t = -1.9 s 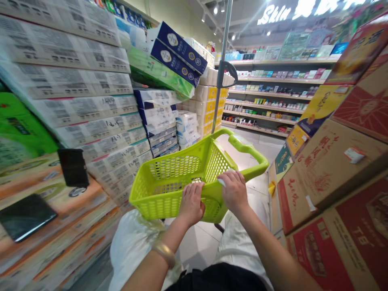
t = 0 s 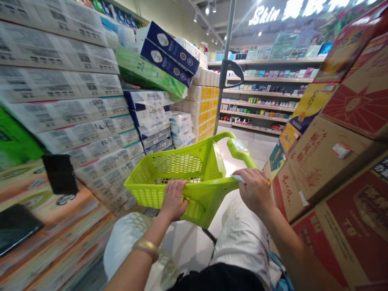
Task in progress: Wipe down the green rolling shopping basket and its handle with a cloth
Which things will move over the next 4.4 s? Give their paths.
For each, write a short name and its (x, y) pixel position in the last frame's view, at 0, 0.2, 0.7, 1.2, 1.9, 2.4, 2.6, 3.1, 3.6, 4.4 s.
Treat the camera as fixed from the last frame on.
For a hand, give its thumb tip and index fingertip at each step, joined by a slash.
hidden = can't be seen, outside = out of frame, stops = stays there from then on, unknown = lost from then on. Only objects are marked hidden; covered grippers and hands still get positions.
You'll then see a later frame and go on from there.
green rolling shopping basket: (189, 174) (191, 176) (193, 177) (194, 175) (198, 169) (198, 167) (198, 165) stops
white cloth: (239, 178) (235, 188) (247, 189) (240, 190) (236, 184) (229, 178) (222, 177) (223, 164) (219, 161) (213, 162)
left hand: (184, 198)/(188, 183) (199, 200)/(199, 178) (231, 209)/(231, 198) (218, 208)/(219, 202) (196, 194)/(199, 201) (216, 200)/(209, 196) (217, 195)/(207, 194) (214, 192)/(199, 191) (212, 191)/(196, 189) (209, 190)/(194, 189)
right hand: (242, 180)/(233, 178) (237, 189)/(227, 187) (252, 193)/(242, 194) (245, 197)/(236, 196) (237, 191)/(229, 185) (230, 185)/(222, 175) (224, 183)/(215, 175) (223, 167)/(217, 166) (219, 163)/(216, 164) (212, 161)/(212, 167)

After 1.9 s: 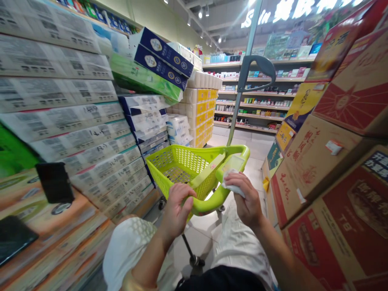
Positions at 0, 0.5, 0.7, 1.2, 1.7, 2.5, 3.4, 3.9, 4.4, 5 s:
white cloth: (232, 184) (225, 179) (218, 179) (219, 166) (215, 163) (209, 164) (204, 168) (205, 169) (209, 166) (218, 167)
left hand: (192, 197)/(196, 203) (213, 202)/(205, 198) (213, 197)/(203, 196) (211, 194)/(196, 194) (208, 193)/(193, 192) (205, 192)/(191, 191) (201, 194)/(187, 193) stops
right hand: (233, 192)/(225, 186) (226, 186)/(217, 177) (220, 185)/(211, 176) (218, 169)/(213, 168) (215, 164)/(212, 166) (208, 163)/(209, 169) (205, 167)/(204, 172) (206, 168)/(206, 173) (209, 165)/(210, 172) (217, 168)/(212, 167)

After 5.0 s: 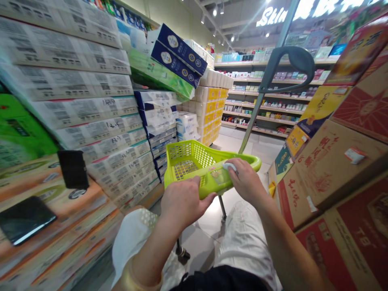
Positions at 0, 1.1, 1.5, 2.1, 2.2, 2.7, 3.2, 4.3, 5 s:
white cloth: (229, 167) (214, 179) (216, 178) (213, 178) (226, 169) (219, 167) (225, 168) (220, 175) (231, 174)
left hand: (212, 193)/(197, 190) (213, 192)/(198, 189) (211, 192)/(197, 190) (210, 193)/(196, 190) (210, 194)/(196, 190) (210, 193)/(196, 190) (209, 194)/(194, 190) (203, 194)/(189, 191) (180, 184)/(166, 191)
right hand: (228, 167)/(223, 166) (218, 181)/(210, 175) (218, 180)/(211, 174) (215, 180)/(208, 176) (226, 172)/(219, 169) (220, 166)/(215, 169) (224, 168)/(218, 168) (222, 178)/(214, 173) (231, 176)/(226, 173)

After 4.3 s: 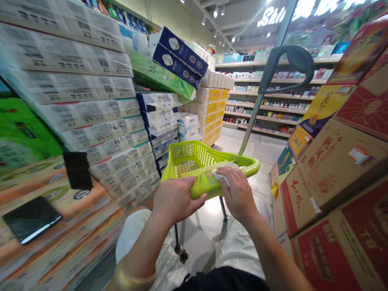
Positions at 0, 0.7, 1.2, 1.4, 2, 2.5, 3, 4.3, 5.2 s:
green rolling shopping basket: (200, 166) (199, 170) (196, 170) (189, 166) (188, 168) (191, 168) (195, 169) (209, 178) (200, 177)
white cloth: (222, 176) (233, 175) (232, 180) (223, 186) (221, 189) (220, 193) (228, 184) (224, 161) (219, 156)
left hand: (205, 194)/(191, 192) (182, 185)/(169, 192) (173, 172)/(175, 163) (208, 184)/(212, 177) (209, 197)/(204, 195) (199, 195)/(196, 197) (195, 199)/(191, 204) (213, 172)/(209, 146) (212, 170)/(203, 137)
right hand: (223, 179)/(216, 174) (233, 176)/(227, 173) (231, 181)/(227, 179) (224, 186)/(218, 185) (220, 188)/(215, 191) (224, 198)/(216, 190) (230, 185)/(223, 180) (219, 162)/(213, 155) (214, 163)/(229, 133)

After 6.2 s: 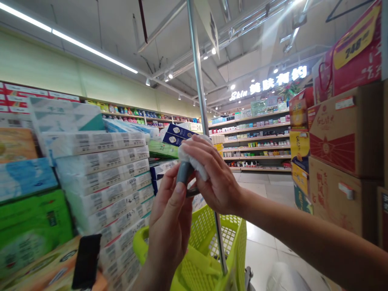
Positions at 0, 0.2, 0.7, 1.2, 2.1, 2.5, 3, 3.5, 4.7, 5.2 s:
green rolling shopping basket: (203, 247) (203, 248) (203, 250) (199, 256) (199, 247) (196, 248) (192, 243) (194, 242) (199, 237) (200, 239)
white cloth: (194, 157) (190, 144) (187, 162) (184, 173) (211, 179) (201, 200) (197, 213) (196, 231) (203, 259) (200, 262)
left hand: (181, 182)/(182, 167) (187, 187)/(183, 167) (169, 194)/(177, 163) (185, 186)/(178, 162) (182, 181)/(175, 160) (175, 179)/(169, 161) (166, 178)/(153, 160) (159, 180)/(145, 162) (200, 242)/(200, 230) (199, 254)/(193, 232)
right hand: (197, 177)/(179, 150) (190, 184)/(168, 179) (192, 170)/(173, 171) (197, 207)/(173, 199) (208, 175)/(201, 170) (206, 198)/(198, 193) (202, 212)/(193, 205) (198, 234)/(192, 229) (212, 270)/(198, 253) (204, 272)/(192, 258)

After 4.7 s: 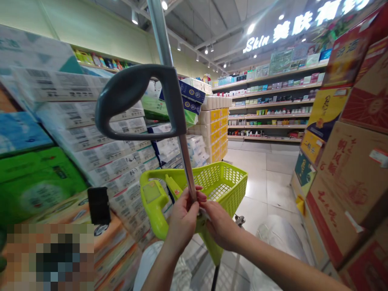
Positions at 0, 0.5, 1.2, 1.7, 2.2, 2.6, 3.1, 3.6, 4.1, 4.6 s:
green rolling shopping basket: (200, 196) (201, 197) (198, 197) (197, 199) (206, 202) (209, 198) (209, 196) (207, 197) stops
white cloth: (203, 213) (200, 214) (201, 211) (194, 214) (199, 220) (206, 219) (203, 215) (207, 211) (194, 221) (193, 222)
left hand: (201, 201)/(201, 190) (200, 210)/(193, 191) (196, 224)/(187, 219) (187, 224)/(182, 223) (194, 222)/(187, 218) (193, 220)/(188, 220) (193, 222)/(187, 219) (189, 230)/(187, 218) (186, 227)/(187, 217) (185, 226)/(185, 215)
right hand: (212, 221)/(198, 208) (204, 222)/(192, 212) (204, 224)/(193, 213) (201, 224)/(189, 215) (203, 233)/(195, 210) (197, 214)/(193, 214) (200, 212)/(196, 208) (213, 215)/(202, 207) (197, 231)/(186, 215) (198, 232)/(189, 214)

